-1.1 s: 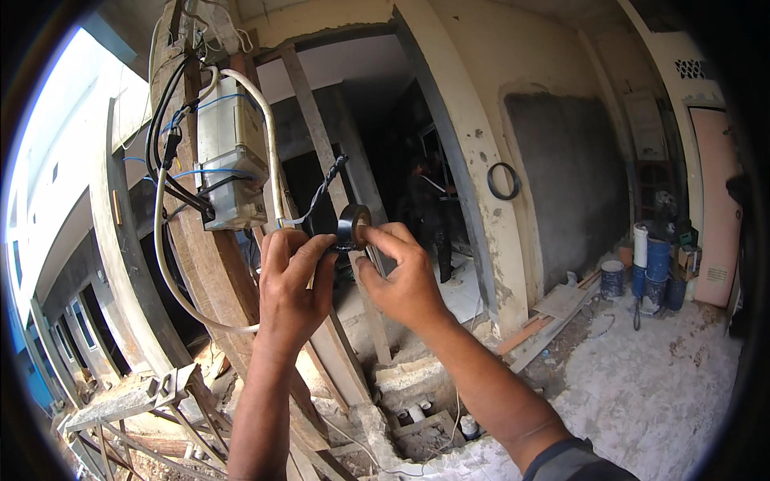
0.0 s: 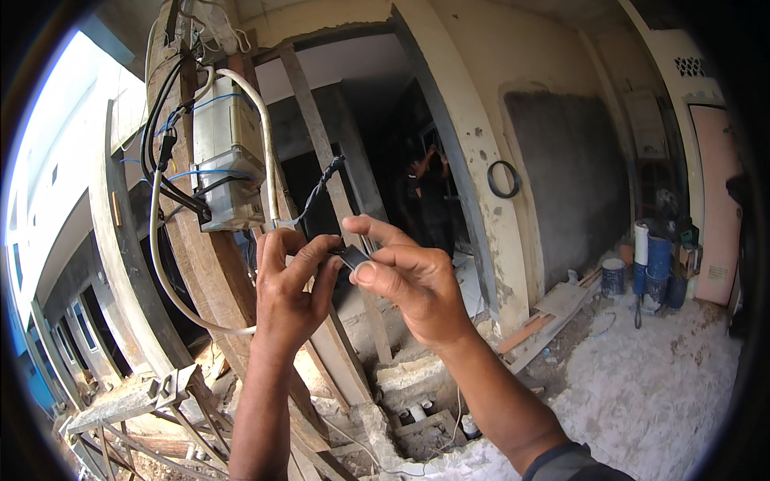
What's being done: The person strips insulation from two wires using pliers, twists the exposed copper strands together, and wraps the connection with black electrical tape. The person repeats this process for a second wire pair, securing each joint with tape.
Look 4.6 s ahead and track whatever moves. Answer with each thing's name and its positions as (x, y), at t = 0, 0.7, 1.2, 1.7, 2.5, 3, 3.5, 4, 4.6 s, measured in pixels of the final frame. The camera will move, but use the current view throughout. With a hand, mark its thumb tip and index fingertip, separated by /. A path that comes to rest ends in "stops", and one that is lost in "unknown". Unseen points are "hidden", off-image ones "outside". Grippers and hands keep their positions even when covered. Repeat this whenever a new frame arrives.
roll of black electrical tape: (357, 261) (371, 274) (415, 412) outside hidden hidden hidden hidden hidden
white cable loop with taped wire splices: (220, 328) (226, 331) (214, 326) (206, 306) (252, 330) (249, 333) (249, 325) (223, 310) (201, 295)
left hand: (337, 262)/(330, 237) (337, 253)/(326, 237) (329, 251)/(323, 233) (297, 231)/(301, 203) (142, 296)/(130, 275) (227, 315)/(193, 296) (231, 313)/(202, 286) (233, 320)/(189, 284) (225, 291)/(192, 277)
right hand: (365, 278)/(352, 273) (353, 284)/(369, 247) (397, 410)/(403, 398) outside (357, 372)/(348, 368) (288, 320)/(297, 293) (264, 328)/(278, 296) (252, 326)/(253, 295) (238, 321)/(236, 295)

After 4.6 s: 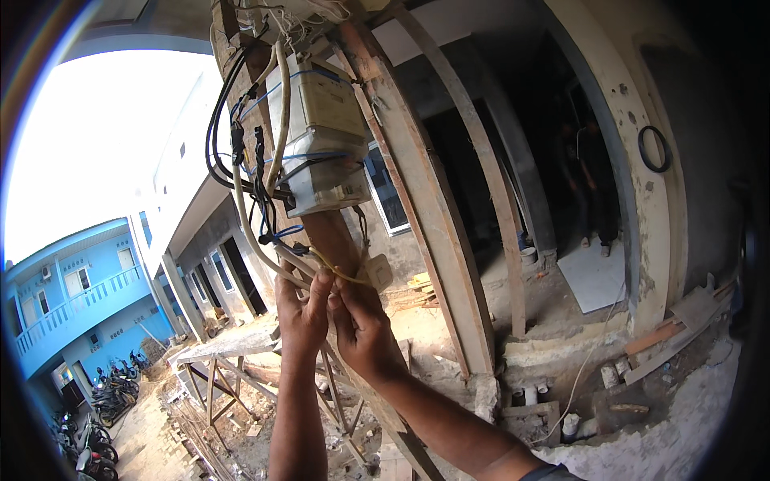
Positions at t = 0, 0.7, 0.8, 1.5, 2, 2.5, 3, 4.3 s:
white cable loop with taped wire splices: (298, 274) (284, 264) (283, 262) (278, 251) (273, 242) (267, 245) (275, 240) (250, 210)
left hand: (325, 270)/(299, 252) (315, 251)/(289, 250) (313, 250)/(288, 251) (311, 241)/(274, 237) (297, 233)/(263, 226) (296, 233)/(261, 226) (324, 239)/(251, 224) (302, 224)/(259, 220)
right hand: (333, 302)/(335, 276) (325, 292)/(324, 277) (327, 293)/(328, 278) (338, 296)/(339, 277) (330, 293)/(334, 284) (355, 265)/(352, 272) (347, 262)/(345, 268) (392, 266)/(386, 275)

